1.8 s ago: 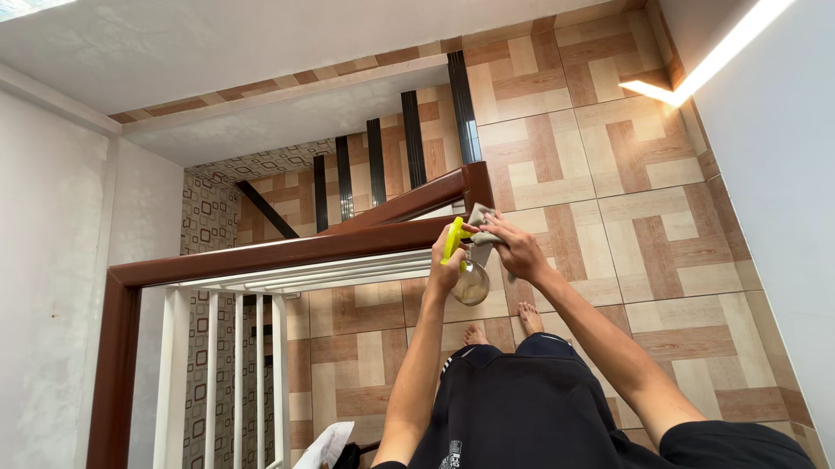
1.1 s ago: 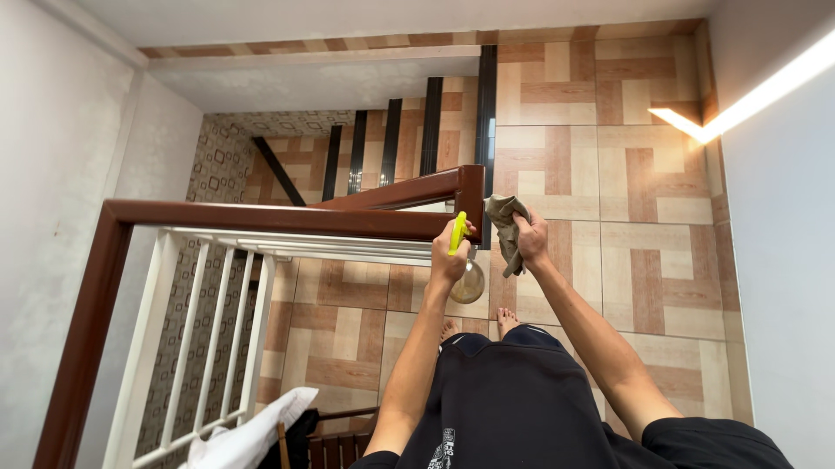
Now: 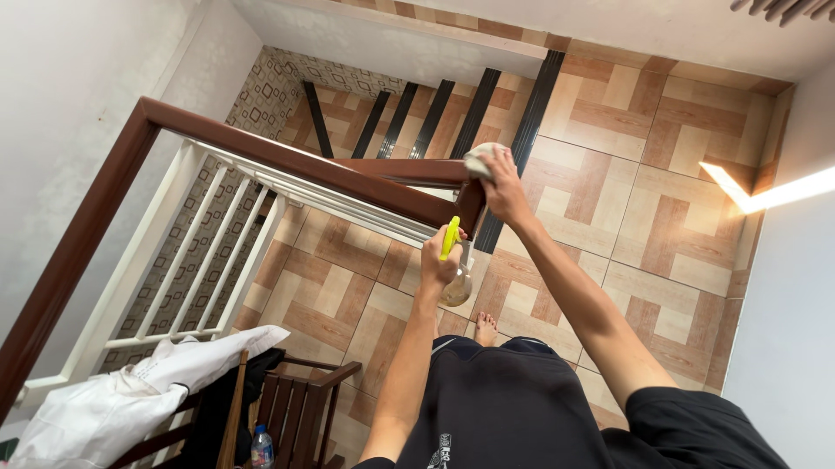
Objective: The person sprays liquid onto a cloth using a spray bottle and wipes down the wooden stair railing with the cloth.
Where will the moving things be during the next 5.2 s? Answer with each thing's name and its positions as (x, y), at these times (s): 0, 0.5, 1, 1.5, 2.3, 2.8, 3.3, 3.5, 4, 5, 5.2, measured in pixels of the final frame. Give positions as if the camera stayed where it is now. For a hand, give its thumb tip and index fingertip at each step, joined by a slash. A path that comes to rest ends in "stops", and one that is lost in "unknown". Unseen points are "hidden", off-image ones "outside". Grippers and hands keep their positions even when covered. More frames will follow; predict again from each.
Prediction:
clear spray bottle with yellow trigger: (454, 270) (459, 262) (460, 262) (449, 266) (443, 271) (413, 273) (347, 263) (322, 263) (272, 257) (199, 185) (189, 180)
grey-green cloth: (481, 160) (484, 232) (461, 162) (471, 220) (475, 200) (443, 205) (385, 225) (350, 223) (308, 217) (234, 168) (224, 163)
left hand: (456, 244)/(461, 233) (455, 245)/(468, 227) (457, 245)/(464, 221) (444, 251)/(452, 226) (440, 252)/(445, 235) (400, 248)/(406, 241) (332, 243)/(335, 228) (306, 239)/(313, 231) (257, 229)/(262, 223) (180, 167)/(185, 165) (171, 162)/(177, 160)
right hand: (483, 178)/(480, 154) (492, 237)/(479, 230) (469, 177)/(466, 155) (469, 242)/(473, 227) (482, 222)/(476, 202) (445, 217)/(442, 200) (388, 217)/(381, 209) (357, 213)/(350, 206) (315, 206)/(312, 200) (237, 157)/(232, 155) (227, 153)/(223, 152)

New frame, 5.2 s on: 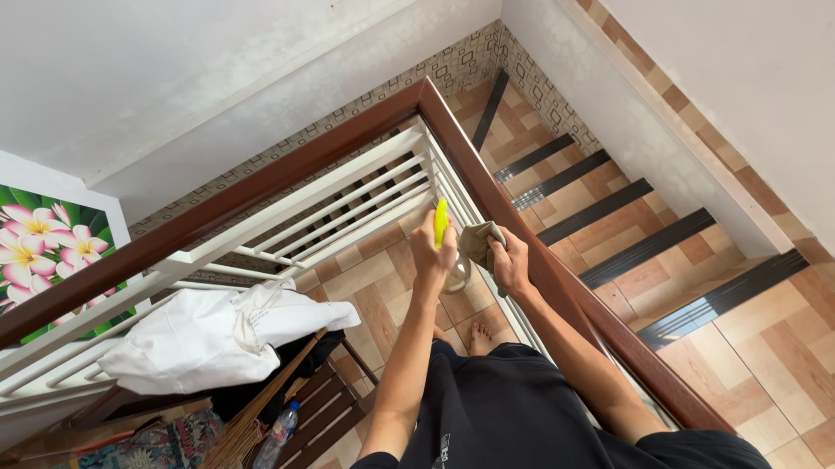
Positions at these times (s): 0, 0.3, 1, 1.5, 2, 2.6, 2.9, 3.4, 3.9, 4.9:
clear spray bottle with yellow trigger: (450, 254) (423, 221) (338, 214) (294, 232) (273, 252) (199, 271) (169, 285) (116, 301) (34, 305) (142, 295)
grey-green cloth: (480, 242) (462, 220) (381, 176) (329, 181) (296, 202) (236, 224) (202, 235) (150, 255) (100, 264) (172, 252)
left hand: (448, 226)/(453, 225) (419, 196)/(422, 190) (337, 189)/(339, 183) (278, 217)/(272, 208) (246, 246)/(242, 241) (167, 269)/(162, 266) (135, 284)/(134, 277) (86, 308)/(73, 307) outside (114, 297)/(111, 291)
right hand: (492, 238)/(486, 229) (473, 214)/(469, 206) (389, 165)/(386, 164) (330, 167)/(326, 167) (292, 189)/(292, 192) (229, 210)/(231, 214) (196, 222)/(197, 225) (142, 242)/(143, 245) (89, 253)/(92, 258) (166, 237)/(169, 242)

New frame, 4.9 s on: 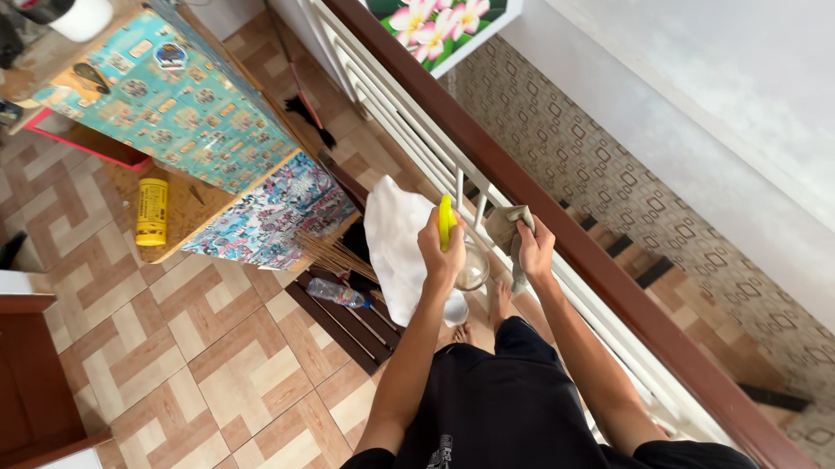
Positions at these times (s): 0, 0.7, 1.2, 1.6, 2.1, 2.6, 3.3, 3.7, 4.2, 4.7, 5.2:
clear spray bottle with yellow trigger: (461, 251) (503, 347) (548, 429) (600, 465) outside outside outside outside outside outside outside
grey-green cloth: (506, 229) (569, 318) (623, 392) (669, 447) outside outside outside outside outside outside outside
left hand: (454, 224)/(459, 220) (511, 313)/(509, 313) (571, 402)/(572, 398) (647, 462)/(645, 454) outside outside outside outside outside outside outside
right hand: (522, 223)/(517, 220) (585, 313)/(579, 306) (643, 392)/(636, 384) (696, 455)/(690, 440) outside outside outside outside outside outside outside

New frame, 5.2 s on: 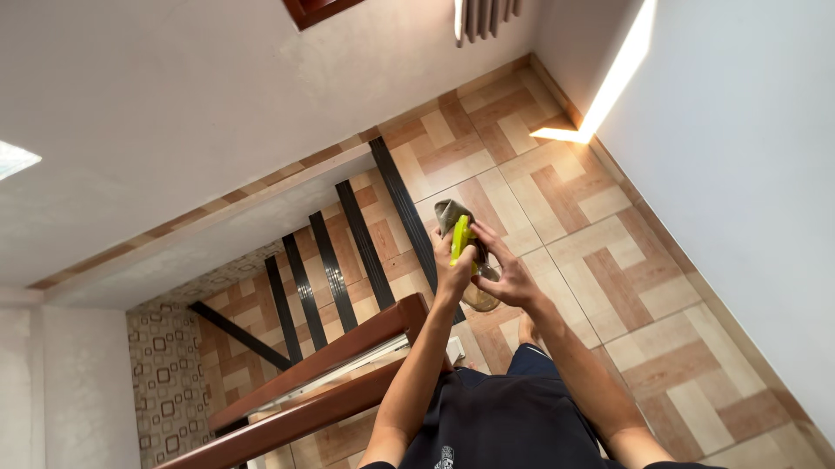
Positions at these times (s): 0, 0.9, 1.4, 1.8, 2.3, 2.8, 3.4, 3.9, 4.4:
clear spray bottle with yellow trigger: (472, 274) (508, 128) (432, 101) (365, 97) (310, 109) (324, 141) (354, 197) (338, 218) (325, 247)
grey-green cloth: (451, 220) (476, 100) (385, 107) (313, 113) (293, 177) (360, 214) (414, 260) (368, 269) (344, 283)
left hand: (469, 247)/(467, 223) (514, 138)/(491, 93) (398, 101)/(392, 114) (318, 100)/(306, 107) (274, 172)/(278, 179) (347, 226)/(354, 241) (404, 263)/(409, 278) (356, 267)/(361, 279) (332, 281)/(337, 291)
right hand: (471, 277)/(474, 225) (500, 137)/(498, 91) (420, 91)/(414, 82) (360, 92)/(338, 82) (302, 112)/(283, 115) (319, 146)/(308, 162) (356, 214)/(359, 220) (335, 237)/(335, 244) (320, 264)/(320, 269)

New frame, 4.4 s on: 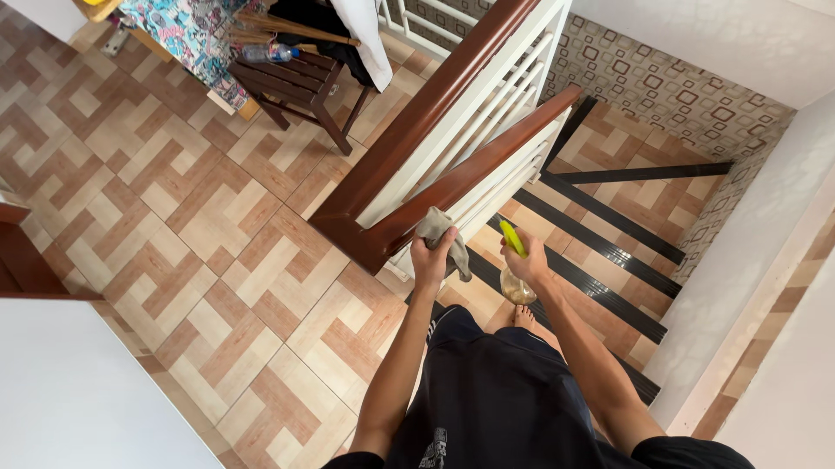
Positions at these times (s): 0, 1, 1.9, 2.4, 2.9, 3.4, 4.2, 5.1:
clear spray bottle with yellow trigger: (517, 270) (580, 233) (579, 181) (578, 170) (574, 159) (598, 139) (592, 99) (513, 203)
grey-green cloth: (441, 236) (502, 207) (515, 126) (525, 111) (530, 114) (565, 100) (551, 102) (472, 241)
left hand: (453, 229)/(445, 224) (514, 199)/(501, 196) (526, 118)/(520, 122) (535, 104)/(529, 103) (540, 108)/(534, 108) (574, 95)/(566, 94) (558, 96)/(550, 95) (467, 242)/(453, 245)
right hand: (505, 247)/(503, 243) (568, 215)/(562, 209) (572, 159)/(571, 156) (575, 149)/(574, 145) (572, 141)/(573, 137) (597, 122)/(597, 117) (593, 92)/(589, 77) (510, 201)/(493, 207)

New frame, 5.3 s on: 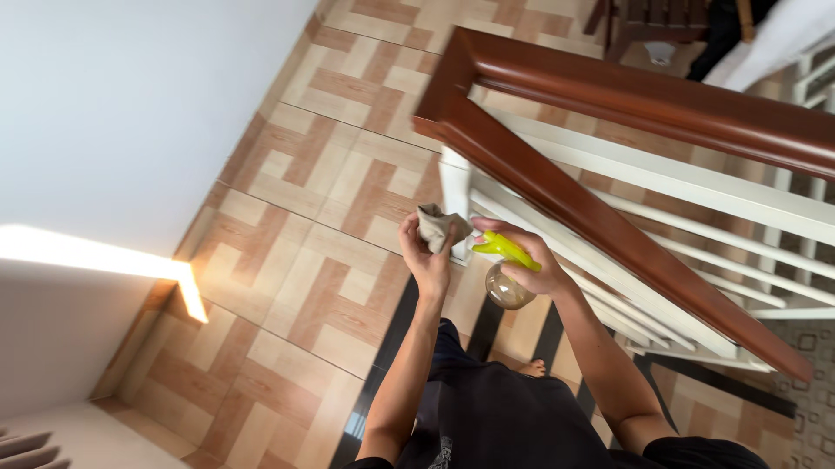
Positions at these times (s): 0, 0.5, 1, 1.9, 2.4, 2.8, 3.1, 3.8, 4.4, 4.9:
clear spray bottle with yellow trigger: (510, 272) (427, 249) (394, 207) (285, 122) (183, 26) outside outside outside outside outside
grey-green cloth: (442, 228) (363, 199) (347, 181) (213, 64) (184, 28) outside outside outside outside outside
left hand: (453, 228)/(419, 211) (368, 199)/(337, 165) (330, 170)/(346, 199) (191, 64)/(210, 71) (149, 10)/(177, 30) outside outside outside outside outside
right hand: (508, 267)/(481, 238) (420, 243)/(389, 212) (383, 198)/(350, 171) (279, 117)/(247, 86) (184, 22)/outside outside outside outside outside outside

